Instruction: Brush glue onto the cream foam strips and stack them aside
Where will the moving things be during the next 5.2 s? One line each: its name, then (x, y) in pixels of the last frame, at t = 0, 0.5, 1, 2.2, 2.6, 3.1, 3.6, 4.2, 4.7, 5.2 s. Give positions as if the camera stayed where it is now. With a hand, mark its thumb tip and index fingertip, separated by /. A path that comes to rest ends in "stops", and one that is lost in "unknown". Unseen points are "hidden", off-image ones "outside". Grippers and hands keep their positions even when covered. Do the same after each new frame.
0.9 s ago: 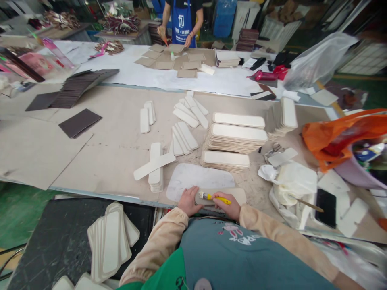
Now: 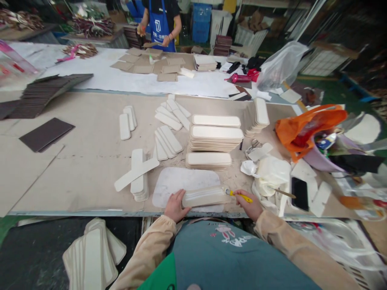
yellow-handled glue brush: (238, 195) (204, 202) (205, 202) (231, 199) (223, 202) (216, 201) (197, 199) (229, 197) (239, 199) (238, 199)
right hand: (235, 196)/(233, 196) (203, 203)/(201, 204) (205, 203)/(203, 205) (231, 201)/(227, 199) (223, 204)/(218, 203) (216, 204)/(212, 204) (198, 201)/(195, 202) (227, 198)/(225, 198) (238, 201)/(236, 198) (236, 204)/(234, 200)

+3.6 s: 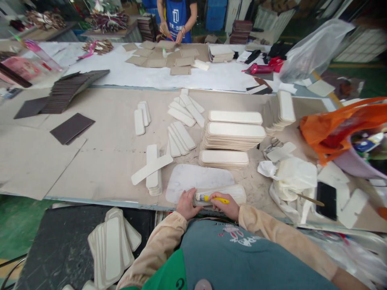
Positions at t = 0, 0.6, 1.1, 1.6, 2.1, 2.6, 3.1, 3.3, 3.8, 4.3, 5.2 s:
yellow-handled glue brush: (212, 198) (247, 199) (259, 202) (258, 202) (274, 201) (263, 202) (256, 195) (253, 192) (252, 191) (251, 189) (265, 192)
cream foam strip: (152, 168) (152, 168) (151, 170) (152, 166) (177, 171) (228, 208) (222, 197) (220, 195) (220, 196) (219, 195) (228, 197)
beige backing strip: (220, 194) (220, 194) (220, 194) (220, 194) (220, 194) (220, 194) (220, 194) (220, 194) (220, 194) (220, 194) (228, 199)
left hand: (200, 209)/(197, 191) (201, 210)/(194, 188) (162, 167)/(161, 165) (160, 168)/(157, 163) (179, 172)/(175, 176) (216, 217)/(212, 216) (199, 200)/(194, 196) (198, 198)/(193, 194) (199, 198)/(196, 192) (199, 197)/(196, 192) (210, 195)/(205, 195)
right hand: (213, 201)/(210, 201) (245, 200)/(241, 199) (257, 205)/(254, 201) (255, 207)/(252, 202) (266, 207)/(265, 204) (254, 209)/(261, 211) (249, 198)/(253, 200) (246, 195)/(250, 197) (245, 194)/(248, 195) (244, 193)/(248, 191) (255, 196)/(261, 196)

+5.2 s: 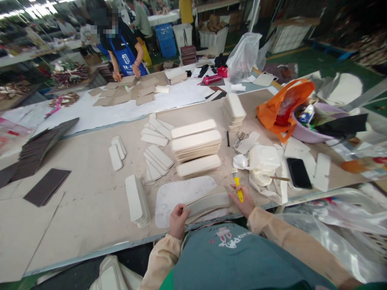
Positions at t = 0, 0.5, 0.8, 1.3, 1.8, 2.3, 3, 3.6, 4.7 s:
yellow-handled glue brush: (238, 187) (225, 190) (231, 189) (236, 189) (234, 188) (236, 187) (235, 187) (232, 190) (216, 198)
cream foam strip: (207, 204) (205, 199) (200, 191) (201, 191) (201, 189) (200, 187) (202, 191) (200, 193) (188, 207)
beige backing strip: (207, 205) (205, 201) (200, 194) (202, 193) (202, 192) (201, 189) (203, 193) (201, 196) (187, 211)
left hand: (189, 208)/(187, 209) (185, 183)/(185, 180) (169, 174)/(170, 170) (171, 174)/(169, 171) (184, 178)/(184, 171) (184, 176)/(182, 169) (176, 176)/(180, 171) (173, 180)/(177, 175) (172, 205)/(169, 198)
right hand: (231, 194)/(237, 192) (221, 205)/(227, 199) (224, 200)/(232, 197) (229, 199)/(236, 194) (228, 197)/(235, 192) (230, 196)/(236, 190) (230, 196)/(236, 192) (228, 199)/(235, 194) (213, 210)/(220, 202)

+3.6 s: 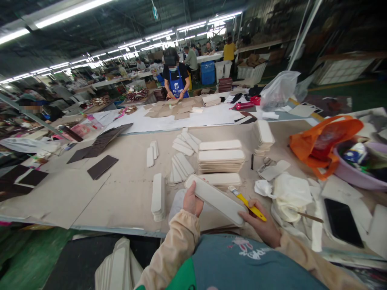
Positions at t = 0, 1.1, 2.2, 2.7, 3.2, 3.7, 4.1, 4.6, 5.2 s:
yellow-handled glue brush: (248, 205) (231, 208) (247, 171) (263, 191) (225, 215) (210, 217) (227, 215) (249, 217) (213, 226)
cream foam strip: (217, 200) (204, 209) (219, 177) stops
beige backing strip: (217, 201) (203, 211) (219, 178) hidden hidden hidden hidden hidden hidden
left hand: (196, 182)/(199, 179) (191, 202)/(189, 196) (204, 179)/(199, 175) (200, 204)/(195, 193) (203, 233)/(198, 212) stops
right hand: (242, 212)/(251, 210) (226, 217)/(235, 213) (238, 171)/(245, 173) (256, 192)/(259, 193) (227, 216)/(224, 219) (210, 218)/(208, 221) (227, 215)/(225, 218) (245, 216)/(243, 217) (212, 229)/(208, 230)

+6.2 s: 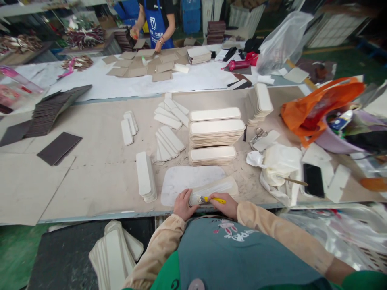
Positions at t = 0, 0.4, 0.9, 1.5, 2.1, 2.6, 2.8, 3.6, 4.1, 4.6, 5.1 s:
yellow-handled glue brush: (210, 199) (207, 196) (228, 186) (227, 198) (247, 188) (227, 195) (235, 195) (211, 197) (208, 196) (217, 191) (235, 191)
left hand: (196, 206)/(192, 190) (197, 207)/(192, 190) (196, 205)/(192, 190) (196, 205)/(192, 190) (196, 205)/(192, 190) (196, 205)/(192, 190) (197, 205)/(192, 190) (197, 208)/(191, 191) (197, 208)/(191, 191) (197, 209)/(192, 191) (192, 213)/(187, 190)
right hand: (212, 201)/(209, 202) (208, 196)/(204, 196) (228, 184)/(225, 186) (226, 202)/(222, 201) (244, 189)/(240, 189) (229, 199)/(224, 196) (233, 198)/(229, 196) (213, 199)/(209, 199) (208, 197)/(205, 197) (216, 189)/(214, 190) (234, 191)/(232, 189)

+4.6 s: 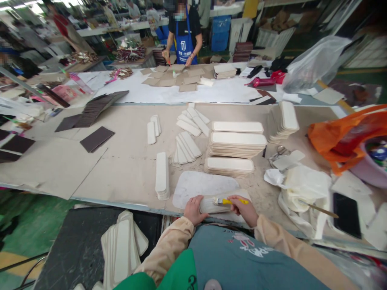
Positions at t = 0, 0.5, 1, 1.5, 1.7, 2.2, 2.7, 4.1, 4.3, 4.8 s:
yellow-handled glue brush: (231, 201) (251, 205) (263, 206) (271, 213) (270, 213) (257, 199) (257, 198) (263, 199) (266, 202) (265, 206)
left hand: (207, 217)/(204, 197) (202, 218)/(199, 195) (202, 220)/(200, 190) (205, 217)/(212, 190) (205, 215)/(212, 189) (206, 216)/(212, 190) (204, 216)/(212, 187) stops
right hand: (231, 199)/(228, 200) (250, 204)/(247, 203) (261, 212)/(258, 208) (267, 218)/(263, 214) (265, 217)/(263, 214) (250, 205)/(252, 204) (251, 206)/(253, 204) (254, 208)/(259, 204) (258, 210)/(262, 209) (259, 214)/(261, 212)

